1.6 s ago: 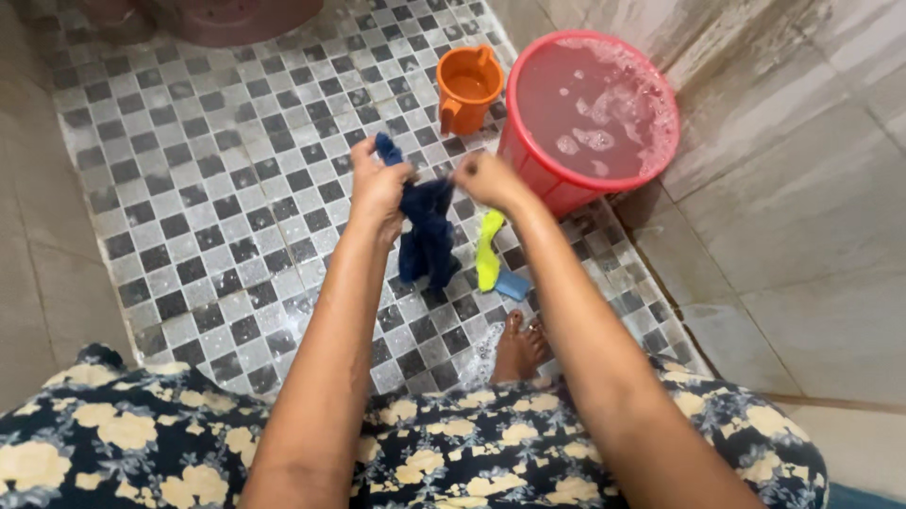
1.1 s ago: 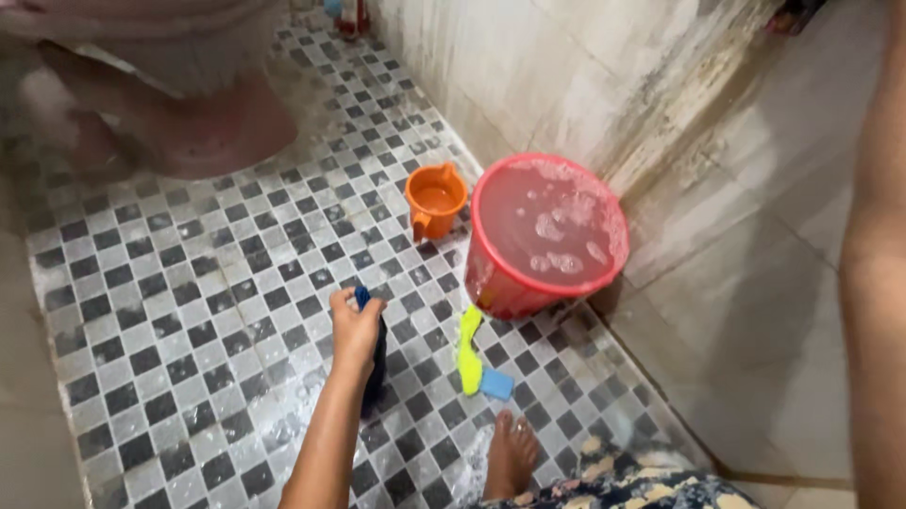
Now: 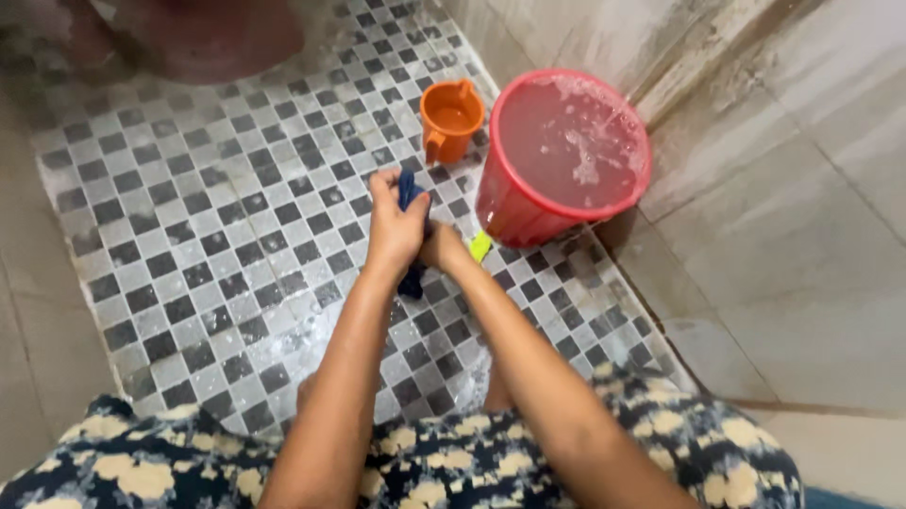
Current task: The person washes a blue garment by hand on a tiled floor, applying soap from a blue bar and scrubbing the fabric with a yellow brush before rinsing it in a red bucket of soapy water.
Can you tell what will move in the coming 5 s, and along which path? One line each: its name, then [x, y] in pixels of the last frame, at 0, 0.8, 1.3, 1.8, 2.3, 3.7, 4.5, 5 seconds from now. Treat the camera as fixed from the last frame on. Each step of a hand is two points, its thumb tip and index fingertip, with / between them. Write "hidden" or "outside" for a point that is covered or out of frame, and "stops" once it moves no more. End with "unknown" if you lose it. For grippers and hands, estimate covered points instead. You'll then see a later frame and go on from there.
dark blue shirt: [413, 233] [420, 251] [415, 237] [369, 263] [439, 236] [469, 221] [394, 234] [429, 224]
left hand: [426, 195]/[400, 175] [362, 223]/[343, 216] [377, 208]/[376, 215] [351, 195]/[358, 200] [403, 233]/[385, 221] [469, 197]/[454, 200] [343, 178]/[343, 195] [357, 205]/[348, 213]
right hand: [412, 244]/[414, 228] [441, 216]/[425, 207] [458, 220]/[461, 205] [389, 217]/[396, 223] [441, 175]/[431, 183] outside [430, 174]/[431, 183] [456, 155]/[445, 161]

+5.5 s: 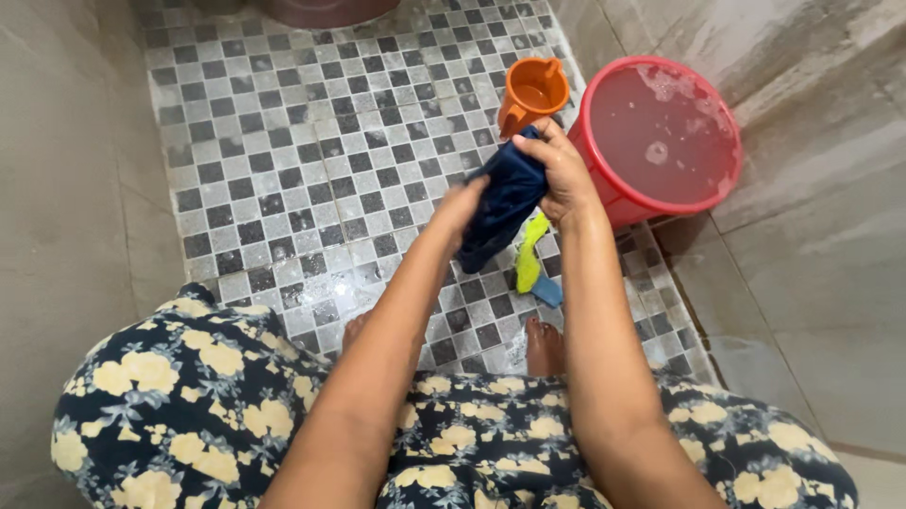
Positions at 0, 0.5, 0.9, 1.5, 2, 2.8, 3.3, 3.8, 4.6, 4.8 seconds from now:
dark blue shirt: [504, 201] [492, 179] [468, 192] [502, 184] [477, 183] [477, 185] [468, 182] [495, 166] [424, 226] [462, 189]
left hand: [483, 182]/[489, 201] [411, 130]/[420, 133] [421, 116]/[431, 112] [448, 129]/[454, 140] [471, 124]/[482, 127] [442, 150]/[432, 144] [463, 124]/[468, 116] [491, 199]/[480, 191] [456, 185]/[442, 179] [435, 212]/[410, 209]
right hand: [521, 138]/[527, 132] [552, 147]/[554, 144] [528, 163]/[528, 166] [524, 137]/[524, 114] [508, 142]/[490, 136] [510, 110]/[515, 122] [508, 118]/[507, 119] [550, 69]/[537, 73] [462, 183]/[465, 170] [502, 140]/[502, 133]

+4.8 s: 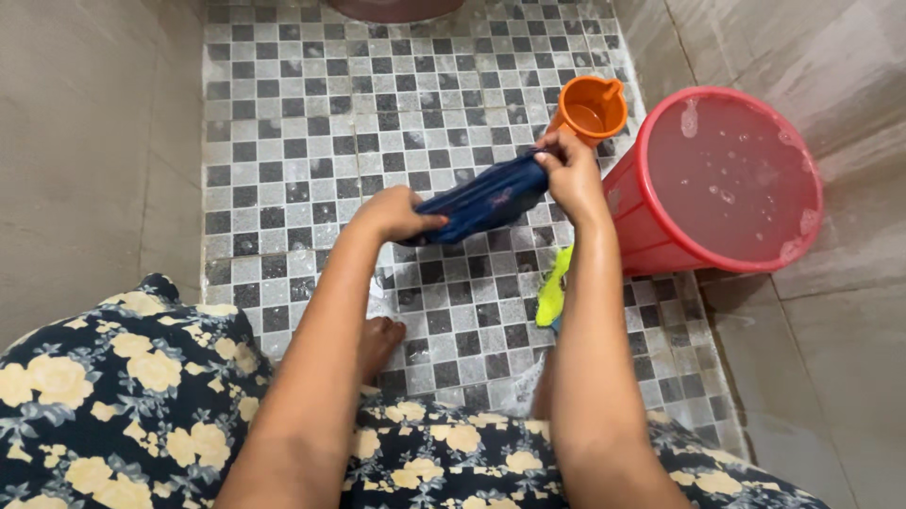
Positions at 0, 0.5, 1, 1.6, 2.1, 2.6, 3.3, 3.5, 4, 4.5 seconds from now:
dark blue shirt: [484, 201] [465, 214] [487, 178] [518, 167] [506, 130] [462, 172] [458, 169] [442, 192] [431, 216] [432, 203]
left hand: [448, 223]/[423, 215] [463, 145]/[483, 157] [484, 232]/[485, 210] [441, 144]/[452, 123] [428, 55]/[444, 49] [379, 184]/[377, 177] [393, 219]/[402, 207] [367, 261]/[366, 257] [394, 168]/[379, 154] [373, 161]/[364, 157]
right hand: [533, 157]/[535, 150] [490, 163]/[495, 174] [534, 108]/[527, 110] [638, 141]/[647, 114] [614, 153]/[634, 145] [767, 163]/[763, 159] [518, 215]/[519, 201] [508, 253]/[507, 239] [505, 183]/[513, 175] [531, 176]/[540, 181]

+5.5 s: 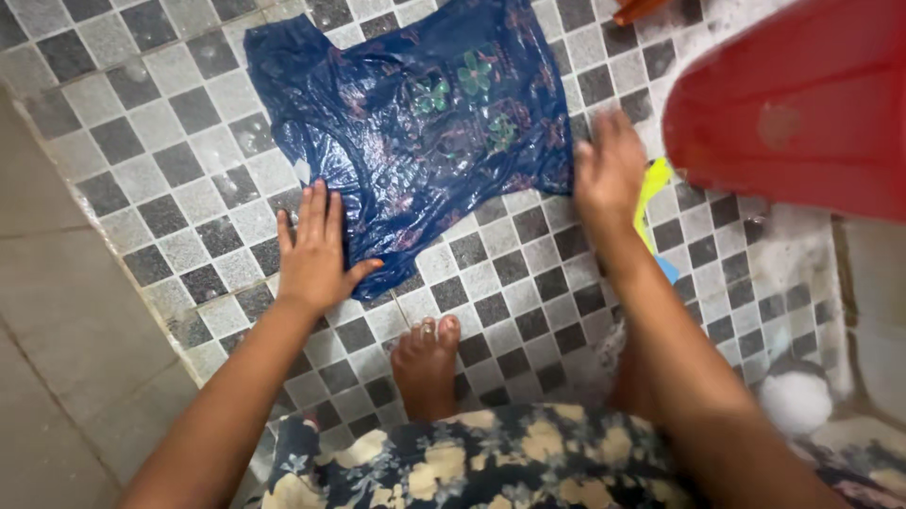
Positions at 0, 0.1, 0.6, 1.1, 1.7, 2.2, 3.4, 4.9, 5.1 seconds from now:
dark blue shirt: [418, 130] [416, 133] [418, 144] [402, 150] [387, 142] [390, 160] [417, 150] [400, 163] [424, 156]
blue soap bar: hidden hidden [661, 241] [360, 246] [380, 215] [443, 189] [351, 252] [447, 59] [345, 246]
left hand: [381, 265]/[337, 193] [379, 266]/[336, 195] [384, 281]/[329, 215] [354, 286]/[332, 242] [354, 301]/[320, 234] [365, 319]/[314, 240] [365, 322]/[289, 237] [351, 329]/[273, 244] [354, 326]/[278, 239]
right hand: [582, 157]/[596, 124] [624, 217]/[637, 187] [654, 260]/[682, 231] [348, 264]/[355, 216] [389, 231]/[383, 205] [442, 199]/[438, 179] [365, 257]/[348, 249] [442, 86]/[409, 55] [353, 244]/[342, 237]

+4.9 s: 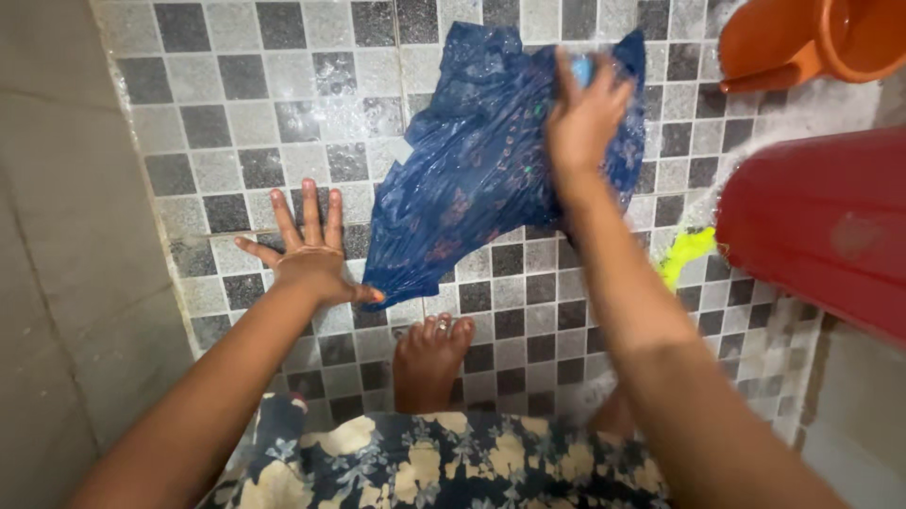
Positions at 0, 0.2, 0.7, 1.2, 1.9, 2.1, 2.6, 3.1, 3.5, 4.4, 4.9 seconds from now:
dark blue shirt: [495, 156] [523, 157] [517, 172] [509, 175] [552, 269] [627, 291] [529, 156] [528, 145] [499, 159] [511, 160] [495, 169]
blue soap bar: [580, 71] [403, 218] [556, 201] [634, 246] [805, 279] [684, 247] [435, 183] [469, 141] [586, 41] [387, 193] [583, 305]
yellow scrub brush: [678, 259] [678, 259] [678, 259] [678, 259] [678, 259] [678, 259] [678, 259] [678, 259] [678, 259] [678, 259] [642, 253]
left hand: [382, 304]/[330, 191] [386, 302]/[338, 187] [390, 307]/[339, 193] [366, 307]/[353, 230] [440, 357]/[449, 347] [404, 307]/[420, 302] [375, 264]/[378, 225] [370, 267]/[387, 222] [363, 265]/[381, 226] [360, 231]/[360, 228] [357, 229]/[361, 220]
right hand: [559, 95]/[546, 52] [412, 219]/[403, 208] [535, 203]/[557, 184] [606, 244]/[619, 217] [789, 266]/[790, 261] [876, 144]/[901, 138] [413, 173]/[413, 135] [449, 165]/[440, 131] [535, 58]/[542, 33] [400, 201]/[395, 175] [609, 271]/[642, 263]

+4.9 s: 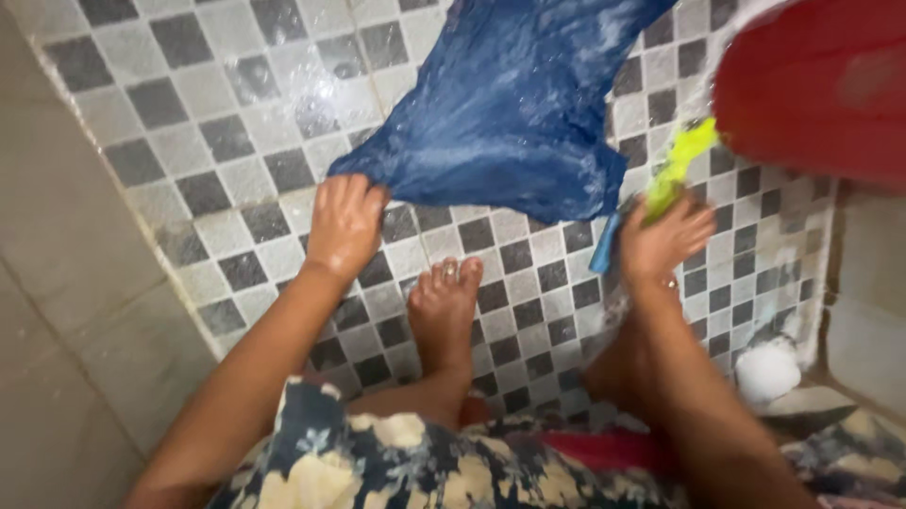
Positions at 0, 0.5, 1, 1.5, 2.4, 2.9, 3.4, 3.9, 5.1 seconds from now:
dark blue shirt: [510, 113] [521, 110] [517, 84] [506, 67] [487, 102] [473, 94] [475, 93] [492, 80] [448, 109]
yellow scrub brush: [674, 173] [353, 162] [379, 176] [404, 130] outside outside outside [526, 146] [475, 58]
left hand: [381, 204]/[383, 194] [358, 233]/[362, 201] [347, 237]/[352, 210] [342, 232]/[352, 196] [367, 239]/[357, 215] [356, 223]/[366, 215] [362, 210]/[367, 210] [388, 217]/[385, 213] [331, 234]/[331, 232]
right hand: [638, 198]/[673, 183] [366, 179]/[358, 171] [371, 165]/[375, 155] [380, 136]/[388, 135] outside outside outside [507, 166]/[509, 165] [469, 83]/[469, 79]

